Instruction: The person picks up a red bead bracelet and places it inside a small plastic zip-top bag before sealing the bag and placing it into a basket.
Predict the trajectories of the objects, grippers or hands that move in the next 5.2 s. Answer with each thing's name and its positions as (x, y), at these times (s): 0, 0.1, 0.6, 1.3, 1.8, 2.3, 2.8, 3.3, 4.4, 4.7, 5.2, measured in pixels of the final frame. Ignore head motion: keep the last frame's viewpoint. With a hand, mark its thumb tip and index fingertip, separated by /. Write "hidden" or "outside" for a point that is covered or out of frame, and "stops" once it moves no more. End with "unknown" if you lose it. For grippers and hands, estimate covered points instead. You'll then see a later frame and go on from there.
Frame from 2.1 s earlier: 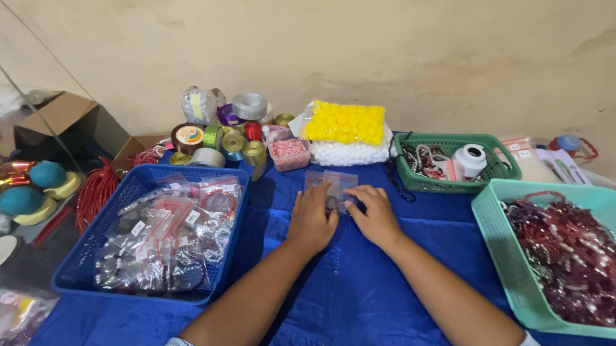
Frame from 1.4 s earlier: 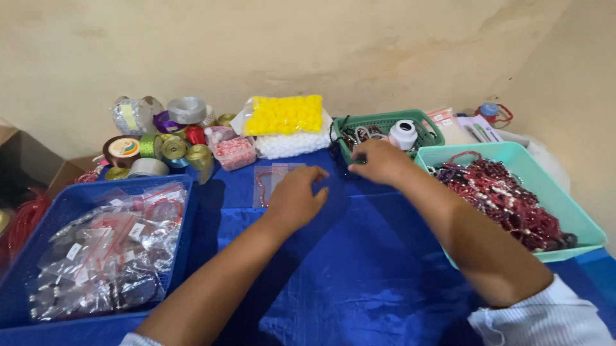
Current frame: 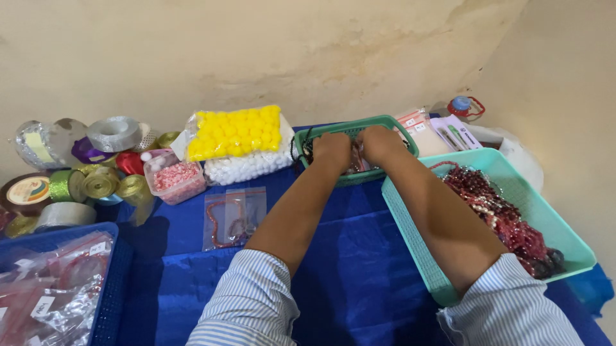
small clear zip-top bag: hidden hidden hidden (360, 158) (338, 160) (279, 200) (264, 225) (270, 226) (258, 231) (264, 238) (256, 232)
left hand: (345, 156)/(344, 153) (346, 157)/(345, 152) (349, 156)/(348, 148) (348, 145)/(349, 144) (325, 151)/(322, 148) (265, 203)/(260, 191) (260, 246)/(255, 243) (257, 250)/(255, 246) (257, 252)/(253, 247) (238, 244)/(231, 225) (231, 230)/(229, 228)
right hand: (364, 151)/(359, 147) (363, 156)/(360, 148) (363, 149)/(362, 147) (364, 148)/(362, 149) (350, 155)/(348, 156) (291, 199)/(290, 199) (267, 246)/(270, 240) (269, 250)/(267, 245) (277, 239)/(280, 231) (282, 239)/(280, 234) (289, 224)/(284, 219)

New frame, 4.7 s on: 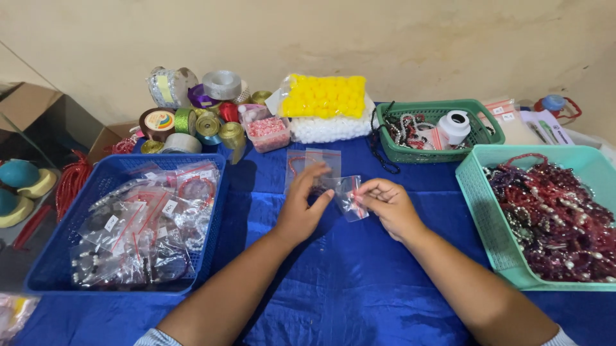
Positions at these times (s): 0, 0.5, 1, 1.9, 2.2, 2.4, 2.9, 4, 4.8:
small clear zip-top bag: (344, 195) (337, 189) (336, 190) (333, 212) (331, 208) (332, 211) stops
left hand: (330, 191)/(326, 172) (319, 181)/(317, 180) (314, 181)/(308, 169) (337, 195)/(337, 191) (330, 186)/(330, 186) (331, 186)/(330, 186) stops
right hand: (360, 198)/(359, 194) (366, 187)/(362, 183) (365, 190)/(359, 186) (349, 212)/(342, 195) (345, 213)/(343, 206) (349, 210)/(345, 201) (347, 206)/(343, 199) (350, 204)/(345, 198) (357, 199)/(352, 196)

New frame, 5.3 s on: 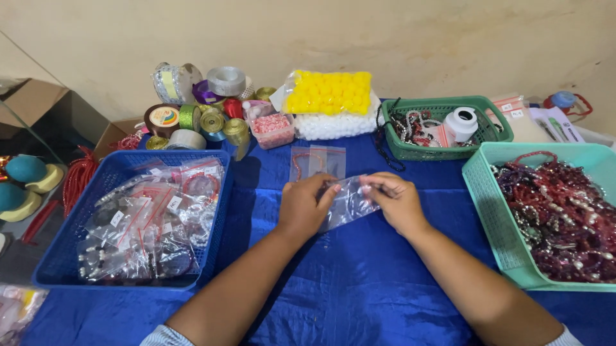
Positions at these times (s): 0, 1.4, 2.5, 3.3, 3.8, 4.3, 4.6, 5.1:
small clear zip-top bag: (345, 203) (348, 203) (358, 199) stops
red bead bracelet: hidden hidden hidden outside outside outside (601, 166) (519, 173)
left hand: (339, 188)/(334, 181) (332, 188)/(330, 185) (531, 192)/(531, 185) (570, 197)/(562, 187) (570, 180)/(567, 175) (555, 161)/(557, 155) (529, 153)/(533, 154) (444, 147)/(446, 142)
right hand: (366, 190)/(362, 181) (378, 185)/(380, 178) (574, 186)/(571, 177) (595, 196)/(587, 186) (591, 186)/(587, 183) (601, 178)/(591, 157) (582, 166)/(577, 148) (488, 156)/(480, 141)

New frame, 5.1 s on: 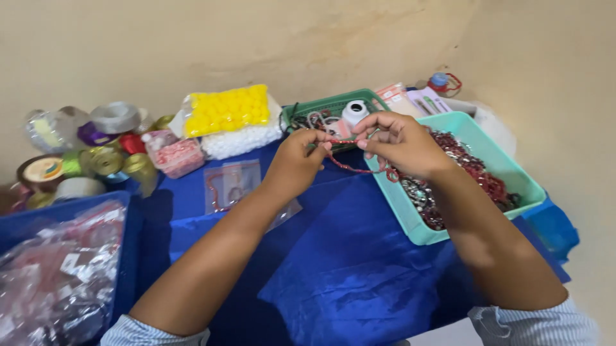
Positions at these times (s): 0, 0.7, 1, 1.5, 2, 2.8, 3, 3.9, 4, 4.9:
small clear zip-top bag: (282, 212) (282, 212) (282, 212) (267, 216) (266, 209) (246, 202) (247, 202) (264, 215) (263, 215) (274, 247)
red bead bracelet: (356, 159) (264, 235) (262, 236) (258, 239) (258, 239) (258, 239) (254, 241) (280, 213) (278, 215) (270, 223)
left hand: (329, 145)/(331, 141) (261, 216)/(264, 213) (258, 221)/(256, 211) (251, 218)/(253, 206) (277, 229)/(258, 187) (261, 214)/(241, 183) (261, 215)/(242, 184) (277, 234)/(261, 195) (277, 233)/(262, 197) (279, 230)/(276, 209)
right hand: (362, 146)/(355, 135) (290, 206)/(283, 201) (290, 214)/(287, 211) (288, 209)/(292, 205) (284, 202)/(285, 201) (279, 247)/(265, 229) (281, 240)/(278, 233) (290, 204)/(290, 200) (286, 209)/(286, 203) (284, 211)/(280, 204)

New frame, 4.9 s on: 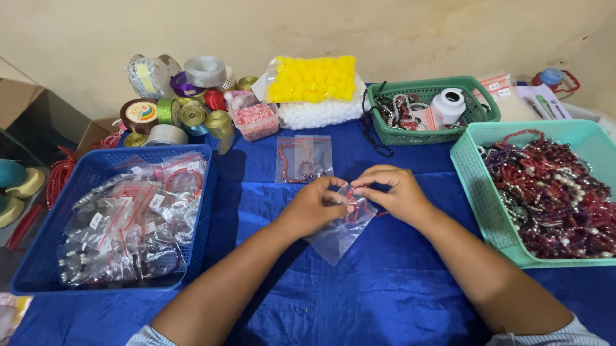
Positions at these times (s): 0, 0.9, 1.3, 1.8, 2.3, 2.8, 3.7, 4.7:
red bead bracelet: (361, 205) (354, 201) (352, 195) (349, 208) (344, 212) (342, 209) (341, 220) (340, 219)
left hand: (350, 211)/(349, 188) (345, 196)/(344, 186) (343, 194)/(341, 184) (349, 202)/(347, 189) (347, 201)/(347, 190) (347, 197)/(345, 188) (347, 199)/(345, 189) (342, 193)/(339, 183)
right hand: (359, 192)/(355, 184) (366, 205)/(349, 178) (366, 195)/(359, 180) (372, 184)/(363, 181) (362, 197)/(355, 182) (370, 183)/(368, 166) (364, 189)/(354, 184) (358, 190)/(353, 189)

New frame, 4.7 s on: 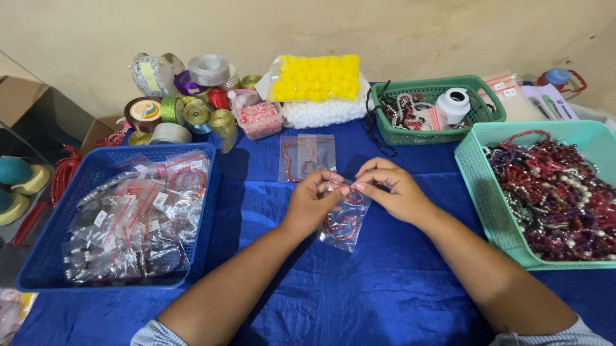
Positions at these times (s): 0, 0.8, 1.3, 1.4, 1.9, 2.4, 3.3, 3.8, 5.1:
small clear zip-top bag: (344, 217) (348, 214) (348, 215) (348, 215) (350, 207) (348, 179) (346, 189) (352, 201) (343, 218)
red bead bracelet: (343, 217) (348, 218) (348, 219) (348, 219) (350, 213) (348, 190) (347, 201) (352, 211) (342, 225)
left hand: (344, 191)/(342, 182) (341, 190)/(339, 179) (342, 190)/(341, 179) (342, 190)/(341, 179) (341, 187)/(335, 166) (341, 192)/(338, 173) (340, 188)/(341, 175) (345, 195)/(345, 184) (344, 191)/(346, 188)
right hand: (360, 188)/(356, 188) (361, 184)/(356, 184) (358, 187)/(353, 186) (358, 188)/(352, 187) (356, 191)/(352, 185) (363, 183)/(357, 173) (358, 191)/(354, 188) stops

